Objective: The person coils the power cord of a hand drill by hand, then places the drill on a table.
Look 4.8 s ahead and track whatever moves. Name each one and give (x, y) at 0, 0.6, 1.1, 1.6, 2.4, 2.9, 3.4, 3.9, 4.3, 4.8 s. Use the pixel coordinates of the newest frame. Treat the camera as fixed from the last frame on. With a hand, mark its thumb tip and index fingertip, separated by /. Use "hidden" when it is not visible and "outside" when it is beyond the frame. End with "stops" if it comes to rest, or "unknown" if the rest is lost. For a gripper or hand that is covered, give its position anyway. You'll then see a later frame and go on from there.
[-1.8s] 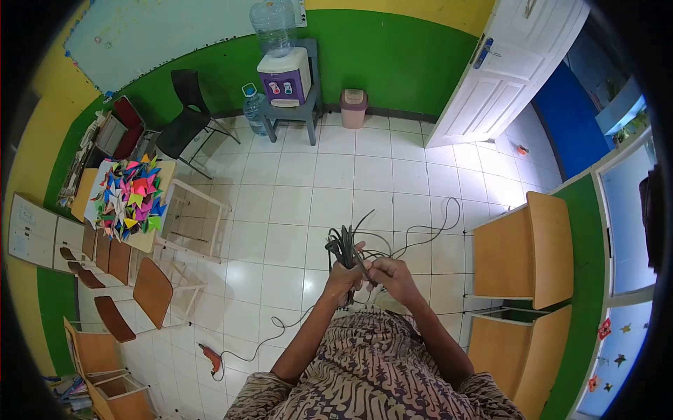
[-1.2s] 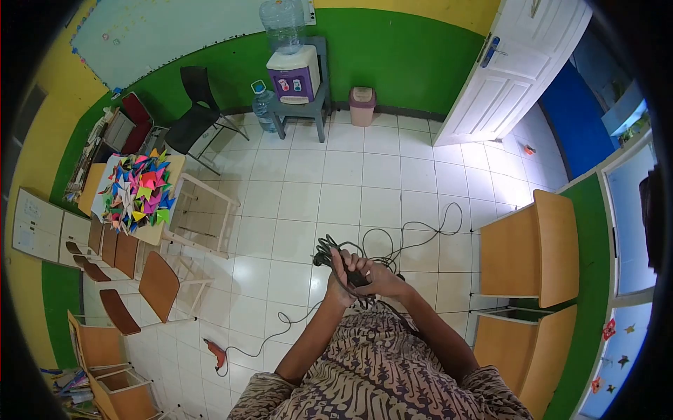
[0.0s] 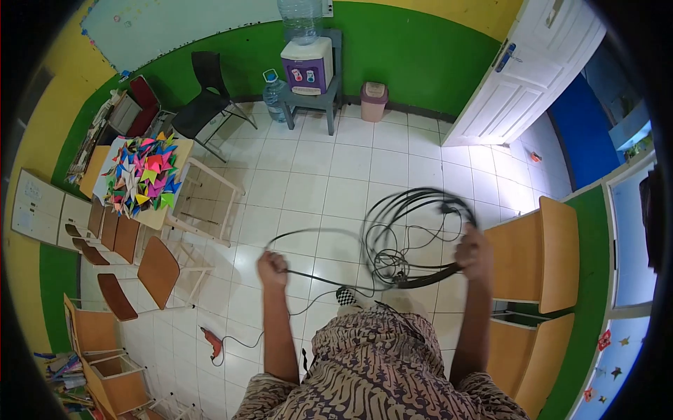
black power cord: (415, 237) (517, 202) (551, 174) (483, 236) (387, 242) (361, 245) (282, 228) (245, 303) (326, 310) (232, 402)
left hand: (270, 249)/(270, 260) (317, 254)/(300, 241) (399, 253)/(391, 246) (385, 224)/(397, 221) (375, 237)/(379, 246) (372, 257)/(369, 261) (227, 240)/(227, 253) (180, 271)/(203, 268) (205, 392)/(249, 372) unknown
right hand: (470, 226)/(474, 244) (567, 187)/(562, 208) (643, 199)/(635, 229) (487, 220)/(492, 242) (384, 269)/(383, 261) (375, 262)/(376, 259) (454, 240)/(453, 238) (451, 235)/(447, 237) (385, 356)/(357, 345) (366, 350)/(366, 340)

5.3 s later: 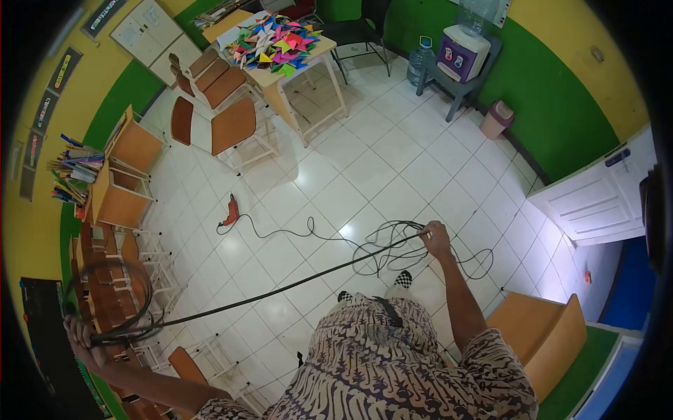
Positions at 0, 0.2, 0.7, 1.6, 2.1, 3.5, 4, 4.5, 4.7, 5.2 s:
black power cord: (116, 304) (136, 337) (218, 284) (284, 270) (232, 259) (151, 361) (140, 319) (119, 340) (140, 352) (221, 293)
left hand: (66, 325)/(68, 321) (94, 326)/(92, 317) (190, 273)/(201, 267) (252, 243)/(266, 251) (148, 268)/(151, 282) (116, 360)/(119, 366) (82, 342)/(85, 351) (84, 343)/(87, 352) (112, 323)/(114, 326) (190, 284)/(195, 289)
right hand: (419, 230)/(424, 232) (413, 221)/(422, 234) (393, 174)/(399, 192) (299, 300)/(309, 297) (357, 298)/(358, 282) (514, 242)/(511, 245) (277, 340)/(267, 320) (416, 246)/(420, 252) (459, 225)/(464, 240) (382, 214)/(374, 222)

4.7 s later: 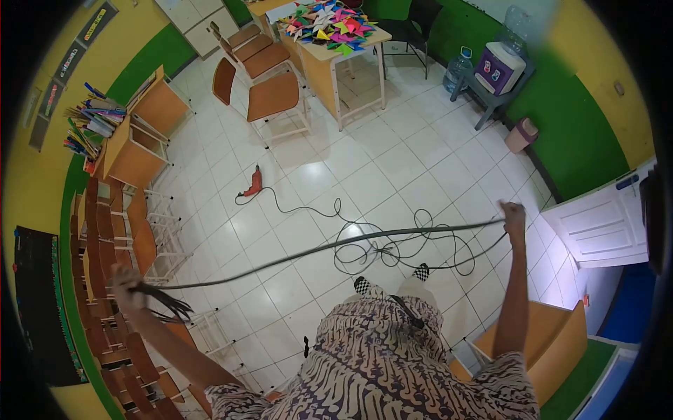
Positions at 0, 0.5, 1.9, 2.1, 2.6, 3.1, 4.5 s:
black power cord: (158, 299) (289, 231) (199, 262) (278, 260) (316, 225) (178, 226) (290, 225)
left hand: (117, 267)/(119, 271) (240, 223)/(248, 228) (171, 225)/(176, 221) (245, 233)/(252, 233) (258, 194)/(265, 206) (143, 215)/(144, 213) (210, 191)/(212, 200)
right hand: (505, 205)/(509, 219) (471, 167)/(464, 173) (472, 224)/(477, 240) (449, 189)/(448, 206) (364, 287)/(374, 285) (483, 268)/(488, 277) (336, 274)/(340, 260)

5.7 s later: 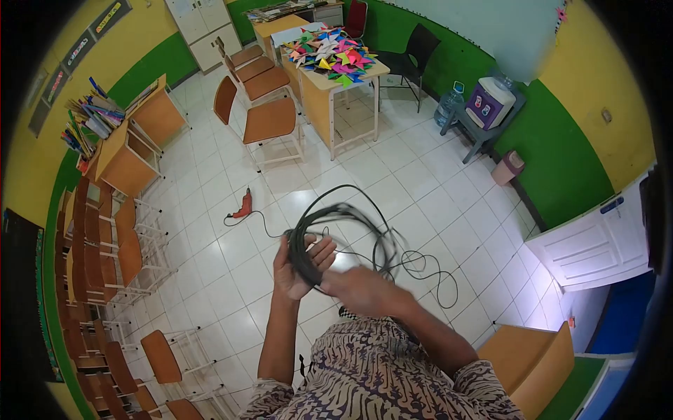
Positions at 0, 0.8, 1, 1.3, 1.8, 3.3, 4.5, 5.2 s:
black power cord: (339, 239) (180, 265) (185, 287) (302, 282) (240, 249) (116, 342) (166, 287) (213, 239)
left hand: (281, 234)/(309, 240) (118, 254)/(123, 262) (177, 259)/(180, 268) (268, 268)/(291, 269) (173, 240)/(182, 256) (86, 377)/(92, 379) (96, 303)/(94, 295) (197, 262)/(206, 253)
right hand: (337, 288)/(338, 282) (474, 321)/(478, 326) (470, 283)/(474, 294) (351, 291)/(347, 288) (417, 309)/(415, 304) (433, 272)/(439, 275) (387, 252)/(396, 253) (239, 177)/(243, 184)

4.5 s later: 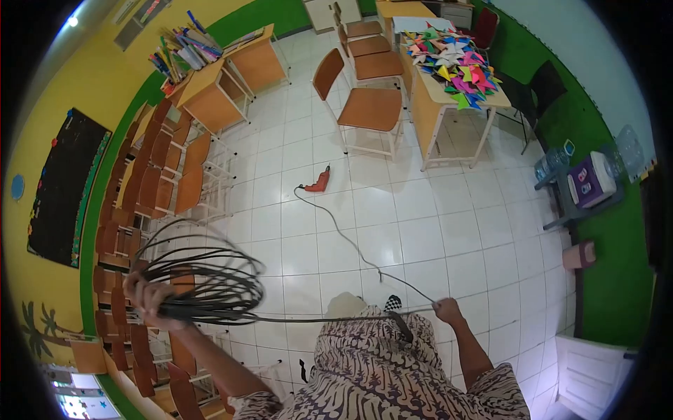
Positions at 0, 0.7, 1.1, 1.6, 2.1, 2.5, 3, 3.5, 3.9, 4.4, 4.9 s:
black power cord: (200, 278) (263, 242) (247, 167) (168, 201) (164, 224) (178, 202) (238, 128) (241, 143) (226, 174) (225, 197) (244, 199)
left hand: (125, 288)/(124, 286) (242, 251)/(254, 245) (207, 168)/(209, 160) (131, 209)/(133, 205) (129, 260)/(134, 266) (158, 231)/(161, 232) (230, 140)/(234, 139) (239, 142)/(242, 142) (198, 167)/(199, 165) (205, 200)/(209, 198) (224, 195)/(228, 194)
right hand: (430, 304)/(437, 308) (310, 192)/(312, 200) (292, 207)/(307, 209) (321, 197)/(331, 189) (315, 157)/(329, 156) (300, 133)/(304, 135) (230, 134)/(232, 133) (253, 146)/(255, 143) (315, 177)/(320, 177) (315, 178)/(318, 175) (322, 181)/(321, 174)

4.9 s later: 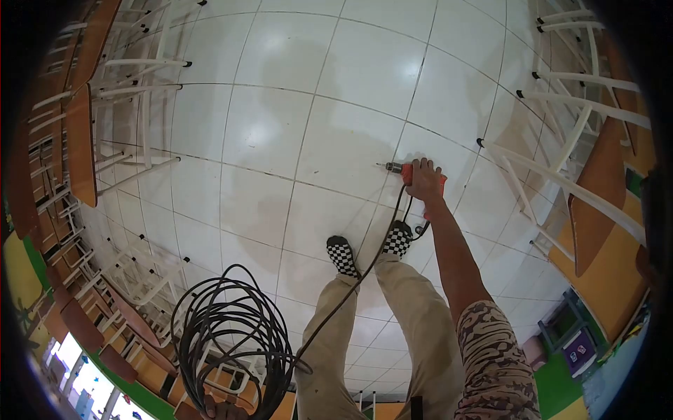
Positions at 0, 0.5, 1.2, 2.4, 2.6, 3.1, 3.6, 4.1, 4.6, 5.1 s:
black power cord: (231, 349) (248, 353) hidden outside outside outside outside outside outside outside
red electric hand drill: (425, 178) (429, 220) (498, 414) outside outside outside outside outside outside outside
right hand: (412, 186)/(417, 163) (417, 222)/(426, 201) (510, 414)/(510, 400) outside outside outside outside outside outside outside

